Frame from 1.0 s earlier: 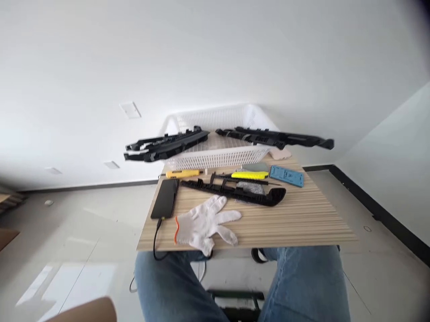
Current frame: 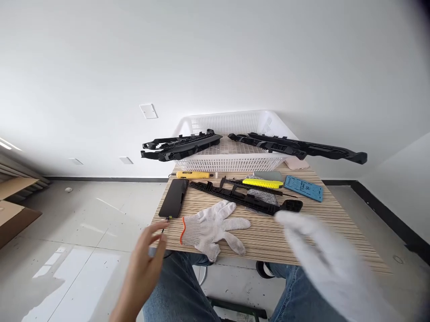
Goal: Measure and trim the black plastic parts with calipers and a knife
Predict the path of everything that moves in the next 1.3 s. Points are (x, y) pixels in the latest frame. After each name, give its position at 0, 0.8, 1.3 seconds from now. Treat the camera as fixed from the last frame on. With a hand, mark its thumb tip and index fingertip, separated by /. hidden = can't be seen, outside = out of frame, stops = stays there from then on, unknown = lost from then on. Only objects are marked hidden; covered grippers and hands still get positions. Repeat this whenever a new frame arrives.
left hand: (169, 230)/(168, 223) (199, 274)/(215, 274) (202, 260)/(216, 265)
right hand: (286, 240)/(274, 223) (247, 269)/(239, 261) (229, 276)/(221, 262)

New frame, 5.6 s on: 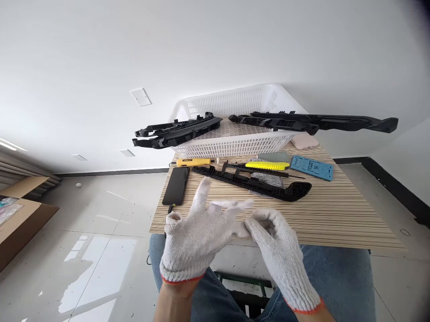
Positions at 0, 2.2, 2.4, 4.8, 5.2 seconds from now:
left hand: (194, 198)/(212, 178) (168, 210)/(189, 181) (202, 205)/(199, 179) (232, 215)/(237, 199) (231, 216)/(236, 203)
right hand: (247, 217)/(250, 219) (198, 283)/(194, 278) (207, 286)/(208, 267) (227, 213)/(221, 223) (267, 190)/(260, 179)

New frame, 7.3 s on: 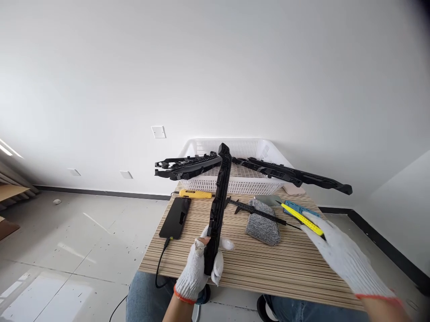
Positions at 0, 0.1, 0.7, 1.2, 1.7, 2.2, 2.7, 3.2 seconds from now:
long black plastic part: (218, 209) (219, 209) hidden hidden (227, 221) (216, 211) (221, 211) (220, 213)
bright yellow utility knife: (302, 219) (308, 226) (304, 240) stops
flat blue case: (302, 211) (302, 211) (302, 211) (302, 211) (302, 211) (305, 212) (312, 209) (315, 212)
right hand: (306, 225)/(302, 213) (310, 231)/(305, 219) (301, 240)/(323, 214) unknown

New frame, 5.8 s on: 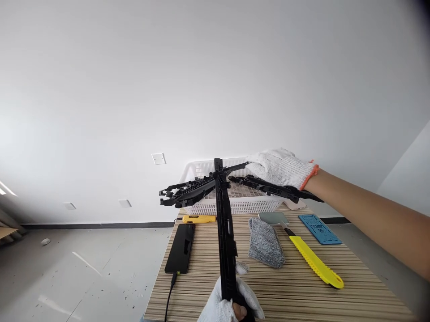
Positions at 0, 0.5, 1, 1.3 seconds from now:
black calipers: (241, 166) (243, 148) (242, 153) (244, 152)
left hand: (247, 317)/(244, 272) (243, 313)/(246, 274) (244, 316)/(247, 274) (241, 295)/(248, 281)
right hand: (246, 166)/(251, 173) (251, 141)/(257, 159) (252, 151)/(254, 156) (253, 148)/(255, 157)

